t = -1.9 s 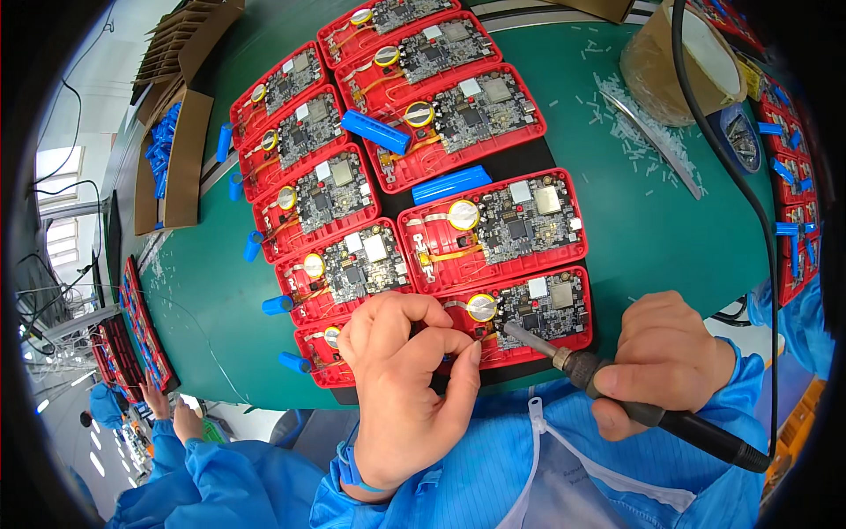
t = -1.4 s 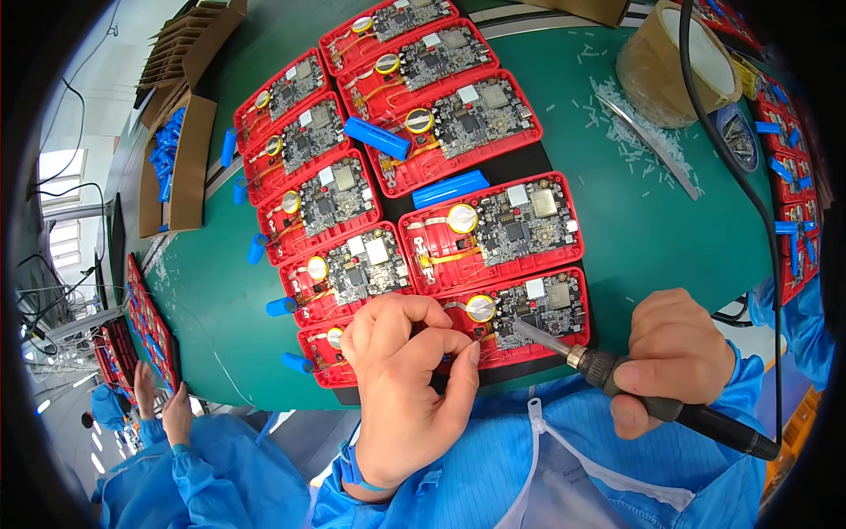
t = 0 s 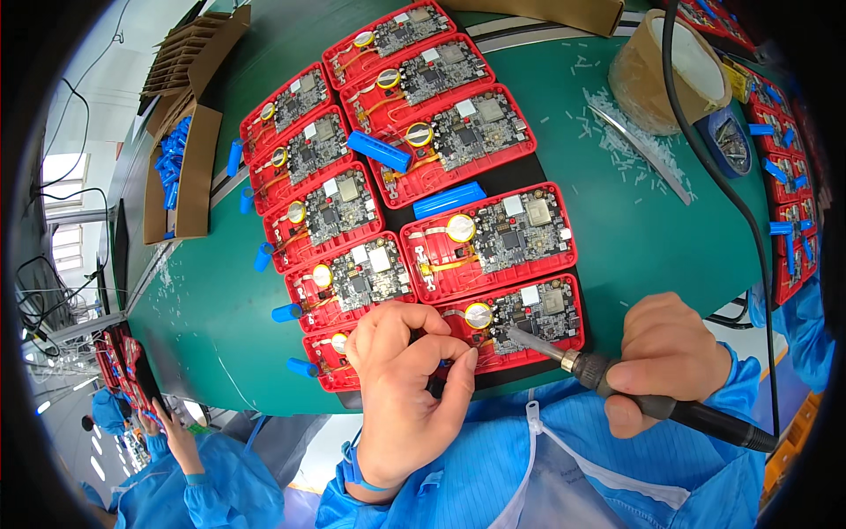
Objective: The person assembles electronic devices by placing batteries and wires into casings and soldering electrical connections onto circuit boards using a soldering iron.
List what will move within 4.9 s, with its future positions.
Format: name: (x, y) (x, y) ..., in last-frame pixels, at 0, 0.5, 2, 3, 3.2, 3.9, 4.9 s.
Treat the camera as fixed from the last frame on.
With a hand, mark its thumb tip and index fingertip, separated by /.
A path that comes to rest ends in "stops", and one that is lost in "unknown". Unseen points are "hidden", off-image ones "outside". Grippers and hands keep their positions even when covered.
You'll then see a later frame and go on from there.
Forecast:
soldering iron: (644, 398) hidden (633, 408) (630, 409) (631, 408) (650, 408) (787, 220)

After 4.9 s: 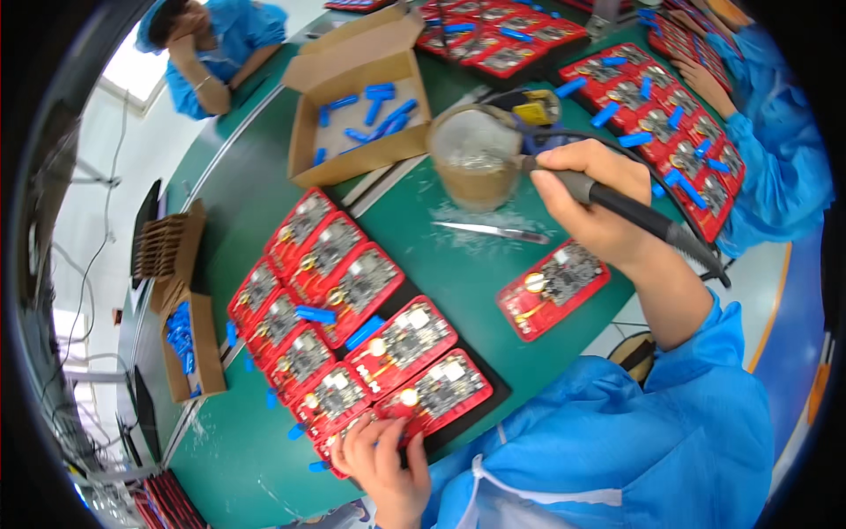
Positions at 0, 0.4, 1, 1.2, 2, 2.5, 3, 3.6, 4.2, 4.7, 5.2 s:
soldering iron: (611, 200) (628, 241) (613, 260) (611, 259) (614, 261) (608, 254) (599, 290) (588, 343) (558, 337) (529, 282) (527, 254)
red casing with circuit board: (344, 447) (344, 447) (344, 447) (344, 447) (344, 447) (344, 447) (344, 447) (358, 449) (570, 417) (747, 318) (684, 153)
left hand: (417, 435)/(407, 425) (469, 422)/(463, 405) (516, 392)/(516, 364) (528, 387)/(527, 353) (531, 382)/(522, 356) (505, 429)/(498, 415) (374, 485)/(327, 482) (376, 488)/(323, 458) (367, 514)/(306, 472) (730, 365)/(719, 297) (692, 184)/(661, 157)
right hand: (536, 185)/(545, 167) (563, 222)/(577, 198) (544, 247)/(558, 217) (544, 249)/(555, 217) (546, 258)/(556, 228) (572, 258)/(576, 232) (569, 294)/(572, 265) (525, 346)/(540, 334) (506, 341)/(518, 326) (486, 311)/(485, 292) (474, 281)/(474, 266)

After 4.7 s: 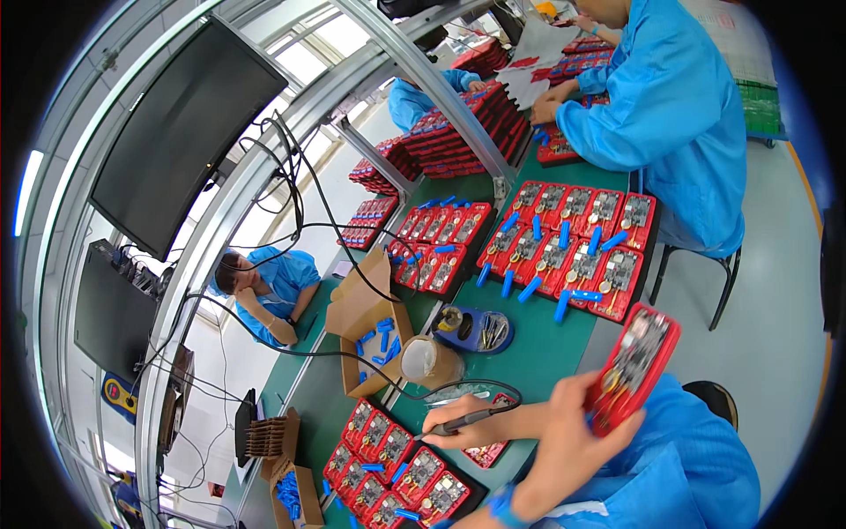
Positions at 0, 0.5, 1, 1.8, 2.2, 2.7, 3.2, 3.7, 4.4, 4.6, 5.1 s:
soldering iron: (463, 422) (456, 407) (464, 397) (464, 389) (466, 395) (468, 402) (471, 395) (470, 394) (417, 430) (422, 429) (430, 444)
red casing with circuit board: (632, 370) (580, 254) stops
red casing with circuit board: (440, 500) (440, 500) (440, 500) (435, 500) (437, 517) outside stops
red casing with circuit board: (490, 434) (490, 434) (490, 434) (490, 434) (490, 434) (490, 434) (493, 431) (455, 501) stops
blue cylindrical battery: (407, 514) (407, 514) (407, 514) (402, 512) (405, 526) outside stops
left hand: (634, 415)/(597, 372) (597, 273)/(563, 273) (631, 437)/(618, 399) (504, 468)/(465, 447) (489, 504)/(465, 486) (453, 524)/(431, 511) (507, 449)/(467, 428) (471, 525)/(425, 507) (408, 478)/(399, 466) (407, 475)/(395, 466) (405, 484)/(401, 474)
right hand: (436, 443)/(435, 434) (428, 430)/(429, 422) (432, 419)/(435, 412) (440, 404)/(437, 397) (444, 407)/(439, 400) (447, 415)/(441, 405) (450, 405)/(446, 397) (451, 407)/(447, 396) (399, 442)/(394, 428) (405, 441)/(399, 427) (415, 453)/(399, 440)

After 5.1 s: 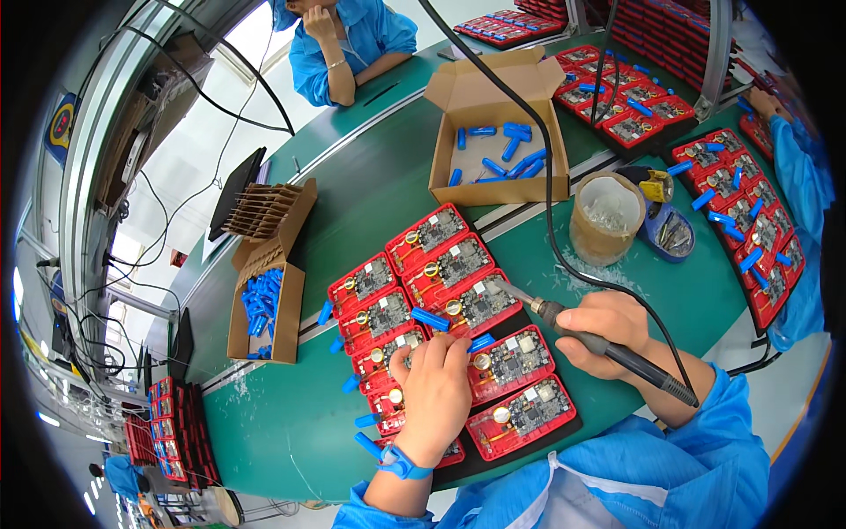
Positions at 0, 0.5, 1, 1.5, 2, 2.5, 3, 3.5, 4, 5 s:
soldering iron: (604, 346) (591, 330) (597, 348) (596, 348) (568, 328) (584, 342) (567, 376) (570, 359) (573, 350) (562, 351)
blue cylindrical battery: (478, 344) (478, 344) (467, 346) (456, 347) (494, 374) (512, 410) hidden hidden hidden (471, 400)
left hand: (462, 359)/(465, 343) (429, 381)/(434, 366) (462, 363)/(486, 330) (456, 355)/(464, 337) (473, 355)/(488, 341) (499, 401)/(520, 388) (509, 419)/(511, 411) (514, 441)/(512, 437) (506, 388)/(512, 384) (494, 376)/(495, 373)
right hand: (553, 341)/(561, 316) (548, 333)/(555, 304) (546, 337)/(553, 317) (542, 338)/(549, 315) (536, 347)/(538, 332) (528, 371)/(537, 337) (522, 407)/(521, 380) (527, 378)/(528, 360) (525, 375)/(529, 346) (516, 369)/(525, 348)

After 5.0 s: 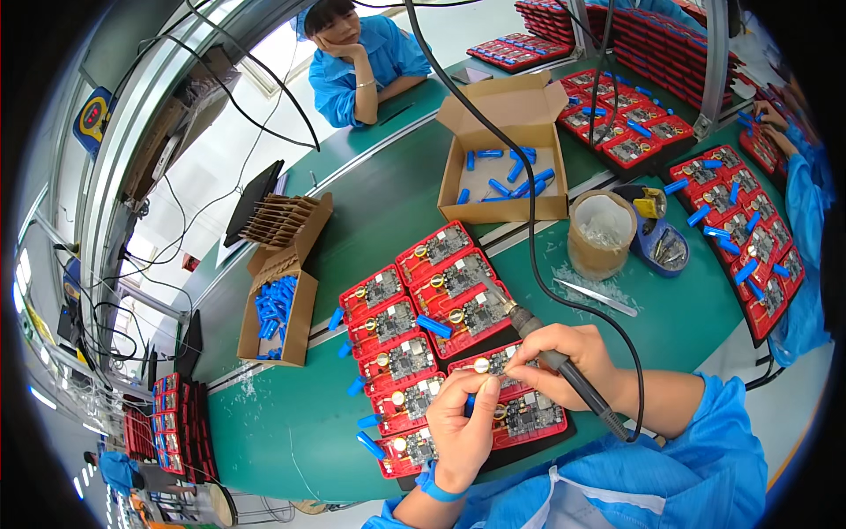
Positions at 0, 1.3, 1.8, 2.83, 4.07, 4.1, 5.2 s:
soldering iron: (558, 360) (565, 359) (585, 360) (556, 395) (600, 392) (599, 392) (583, 403)
blue cylindrical battery: (471, 403) (478, 414) (423, 448) hidden hidden hidden hidden
left hand: (494, 383)/(496, 381) (506, 404)/(504, 406) (463, 439)/(464, 442) (507, 468)/(509, 467) (492, 443)/(491, 440) stops
right hand: (515, 376)/(523, 356) (524, 384)/(519, 359) (546, 387)/(547, 377) (547, 435)/(535, 404) (566, 413)/(563, 386) (564, 413)/(561, 387) (557, 422)/(552, 398)

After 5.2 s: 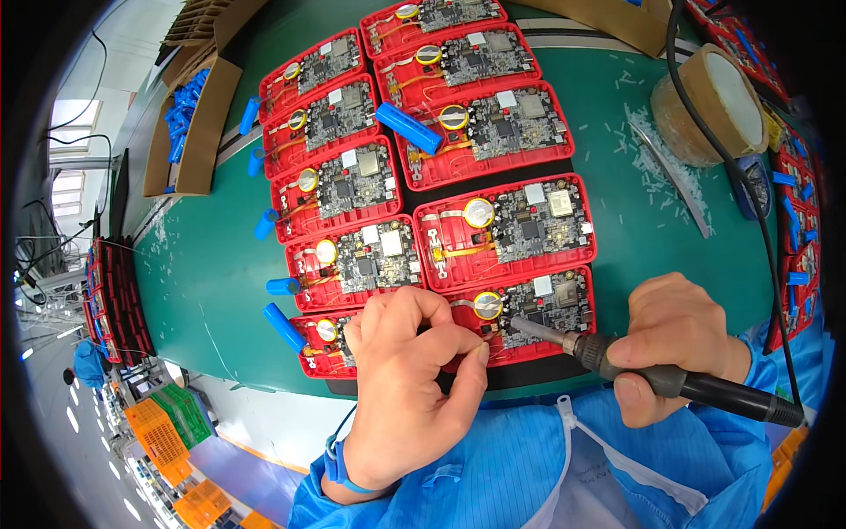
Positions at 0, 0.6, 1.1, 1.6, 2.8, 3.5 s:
soldering iron: (664, 380) (663, 382) (661, 382) (660, 382) (672, 380) (674, 356)
left hand: (473, 360)/(471, 352) (473, 358)/(469, 353) (473, 361)/(474, 354) (471, 359)/(469, 353) (469, 360)/(465, 354) (450, 347)/(447, 342)
right hand: (607, 387)/(618, 346) (606, 388)/(617, 348) (604, 389)/(616, 349) (600, 389)/(614, 350) (619, 395)/(635, 349) (637, 355)/(643, 341)

